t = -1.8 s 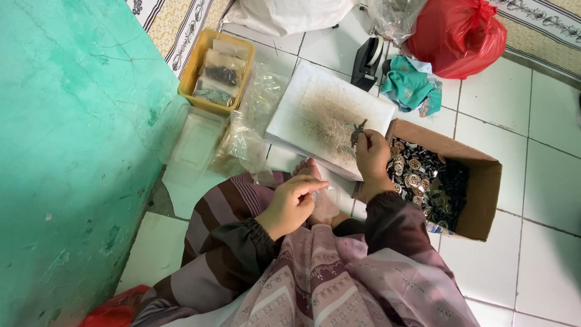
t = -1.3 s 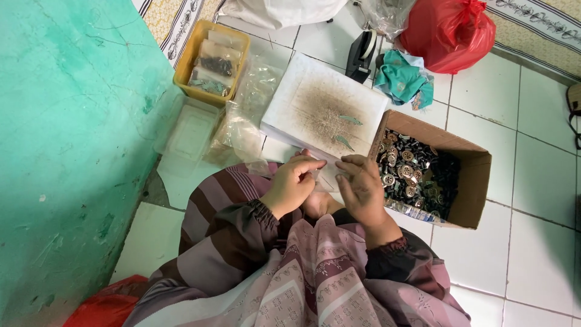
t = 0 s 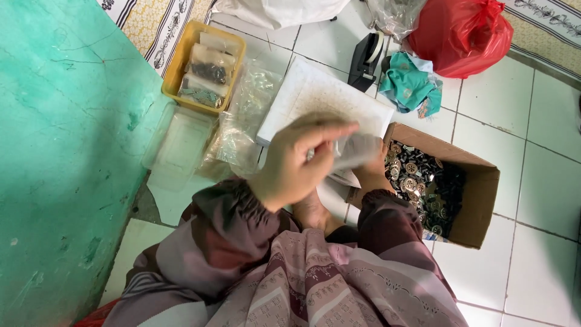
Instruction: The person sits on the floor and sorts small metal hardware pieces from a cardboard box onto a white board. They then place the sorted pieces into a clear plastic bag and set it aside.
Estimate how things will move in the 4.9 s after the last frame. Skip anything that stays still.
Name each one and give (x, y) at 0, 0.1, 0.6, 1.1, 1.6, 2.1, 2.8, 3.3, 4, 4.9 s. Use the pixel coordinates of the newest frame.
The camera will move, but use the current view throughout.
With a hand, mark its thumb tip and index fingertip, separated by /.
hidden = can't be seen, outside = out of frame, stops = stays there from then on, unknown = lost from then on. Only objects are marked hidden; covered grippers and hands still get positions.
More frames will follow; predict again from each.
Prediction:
clear plastic bag: (352, 152) (355, 138) (346, 151) (350, 194) (348, 232) (372, 227) (366, 199) (362, 196) (361, 214) (375, 221)
bunch of small teal metal pieces: hidden hidden hidden (384, 165) hidden hidden (327, 217) (324, 211) (330, 229) (337, 226)
left hand: (329, 139)/(359, 125) (328, 128)/(356, 114) (326, 133)/(354, 119) (330, 178)/(358, 167) (349, 203)/(376, 205) (320, 188)/(319, 170) (324, 214)/(312, 195) (322, 216)/(310, 199) (328, 208)/(327, 198) (341, 222)/(347, 225)
right hand: (361, 148)/(364, 142) (355, 145)/(357, 145) (347, 149)/(351, 148) (387, 168)/(388, 174) (377, 231)/(385, 228) (388, 231)/(402, 240) (403, 194)/(402, 203) (405, 182)/(405, 191) (378, 231)/(389, 232) (381, 227)/(398, 229)

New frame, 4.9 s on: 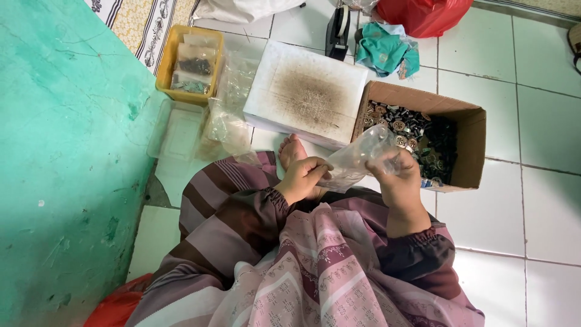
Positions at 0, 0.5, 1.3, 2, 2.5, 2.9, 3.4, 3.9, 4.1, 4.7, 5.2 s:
clear plastic bag: (358, 159) (368, 163) (362, 178) (376, 55) (334, 104) (332, 106) (334, 103) (334, 101) (334, 103) (329, 112) (329, 108)
bunch of small teal metal pieces: (327, 174) hidden hidden hidden (339, 78) (336, 82) (336, 84) (338, 81) (337, 83) (335, 88) (334, 90)
left hand: (329, 169)/(335, 171) (345, 175)/(342, 180) (331, 175)/(329, 179) (358, 50)/(357, 49) (316, 135)/(313, 134) (321, 148)/(315, 142) (348, 112)/(350, 106) (347, 131)/(355, 104) (340, 124)/(347, 106) (309, 137)/(316, 131) (310, 137)/(316, 132)
right hand: (362, 160)/(378, 159) (393, 170)/(416, 146) (394, 194)/(393, 190) (396, 57)/(395, 55) (337, 149)/(338, 146) (332, 157)/(338, 144) (335, 149)/(332, 139) (332, 150)/(330, 146) (332, 152)/(330, 147) (328, 167)/(335, 137) (339, 145)/(330, 130)

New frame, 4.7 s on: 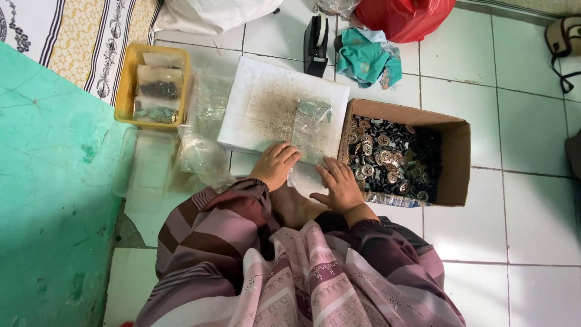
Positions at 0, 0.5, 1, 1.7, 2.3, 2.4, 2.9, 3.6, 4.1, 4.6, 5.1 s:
bunch of small teal metal pieces: (314, 110) (313, 111) (313, 116) (312, 118) (312, 119) (313, 118) (312, 118) (312, 120) (312, 131) stops
left hand: (289, 163)/(296, 157) (290, 163)/(296, 157) (300, 164)/(300, 159) (299, 144)/(296, 137) (310, 152)/(315, 135) (311, 153)/(314, 134) (307, 161)/(310, 134) (305, 153)/(298, 152) (303, 158)/(295, 159) (297, 147)/(300, 142) (301, 144)/(297, 150)
right hand: (311, 194)/(317, 165) (321, 168)/(312, 153) (320, 178)/(314, 162) (323, 147)/(324, 145) (322, 151)/(328, 149) (322, 150)/(328, 145) (310, 157)/(316, 133) (314, 159)/(313, 150) (320, 163)/(316, 157) (319, 153)/(326, 149) (324, 148)/(327, 146)

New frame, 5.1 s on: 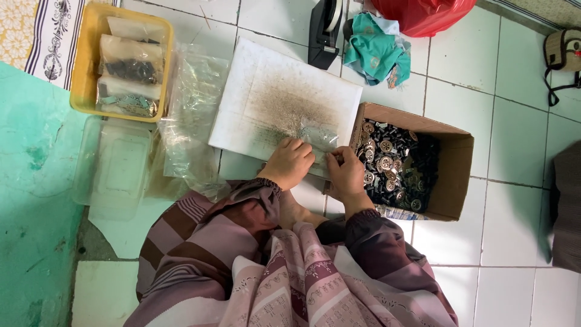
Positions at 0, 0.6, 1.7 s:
left hand: (309, 153)/(303, 158) (309, 156)/(313, 146) (305, 151)/(310, 149)
right hand: (330, 156)/(333, 153) (334, 156)/(333, 149) (348, 114)/(350, 115)

